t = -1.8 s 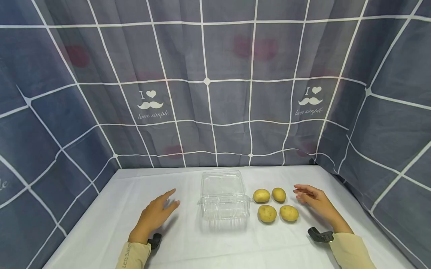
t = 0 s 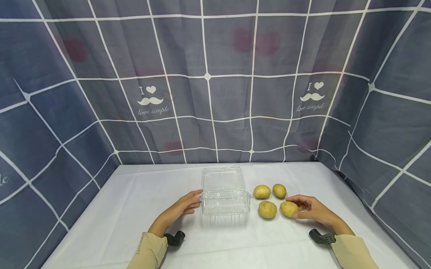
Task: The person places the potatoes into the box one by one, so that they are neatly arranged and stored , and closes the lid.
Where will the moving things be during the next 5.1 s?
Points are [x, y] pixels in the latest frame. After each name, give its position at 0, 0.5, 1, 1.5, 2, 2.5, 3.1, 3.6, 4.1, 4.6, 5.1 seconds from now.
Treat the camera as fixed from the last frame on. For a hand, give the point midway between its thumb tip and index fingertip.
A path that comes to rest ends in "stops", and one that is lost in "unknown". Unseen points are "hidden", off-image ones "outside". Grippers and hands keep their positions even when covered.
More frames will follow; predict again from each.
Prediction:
yellow potato: [290, 209] [289, 209] [289, 209] [290, 208] [290, 208] [290, 206] [290, 203] [286, 201] [280, 200] [274, 200] [268, 201]
left hand: [199, 196] [200, 197] [201, 199] [202, 206] [202, 210] stops
right hand: [291, 210] [292, 211] [292, 210] [292, 209] [292, 209] [292, 207] [291, 204] [287, 202] [280, 201] [275, 201] [267, 201]

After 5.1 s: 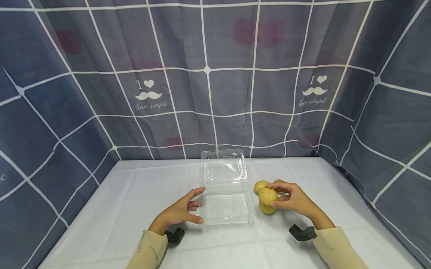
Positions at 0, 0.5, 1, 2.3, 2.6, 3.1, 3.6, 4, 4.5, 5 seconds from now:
yellow potato: [268, 197] [260, 196] [255, 198] [236, 200] [232, 200] [226, 200] [220, 204] [218, 209] [216, 212] [215, 213]
right hand: [268, 197] [261, 198] [255, 199] [235, 201] [232, 201] [224, 201] [218, 205] [216, 212] [215, 214] [213, 214]

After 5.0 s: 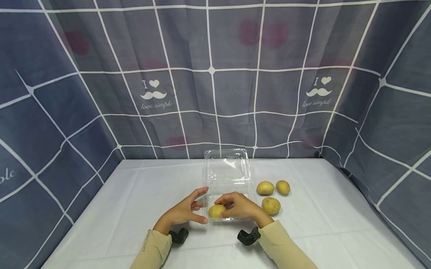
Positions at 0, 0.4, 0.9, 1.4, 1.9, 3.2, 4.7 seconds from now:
right hand: [216, 213] [215, 209] [234, 191] [258, 189] [273, 192] [272, 203] [271, 207]

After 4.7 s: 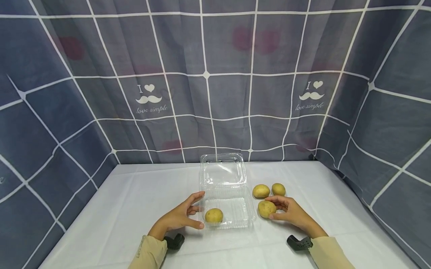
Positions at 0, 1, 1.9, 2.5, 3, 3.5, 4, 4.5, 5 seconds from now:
yellow potato: [267, 209] [268, 205] [264, 200] [258, 200] [252, 199] [246, 197] [239, 197] [233, 195] [228, 194]
right hand: [267, 210] [268, 207] [265, 202] [259, 202] [253, 200] [246, 199] [239, 198] [232, 196] [228, 195]

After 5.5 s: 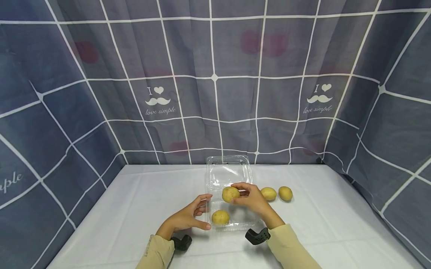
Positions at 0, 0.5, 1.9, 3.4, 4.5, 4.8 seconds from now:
yellow potato: [231, 195] [226, 197] [219, 203] stops
right hand: [230, 196] [225, 198] [220, 204] [223, 201] [234, 194] [239, 191]

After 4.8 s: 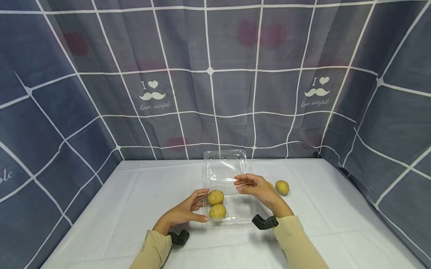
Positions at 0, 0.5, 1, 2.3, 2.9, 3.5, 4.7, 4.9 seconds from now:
right hand: [235, 186] [245, 181] [254, 178] [272, 174] [282, 174] [287, 178] [284, 186] [283, 187]

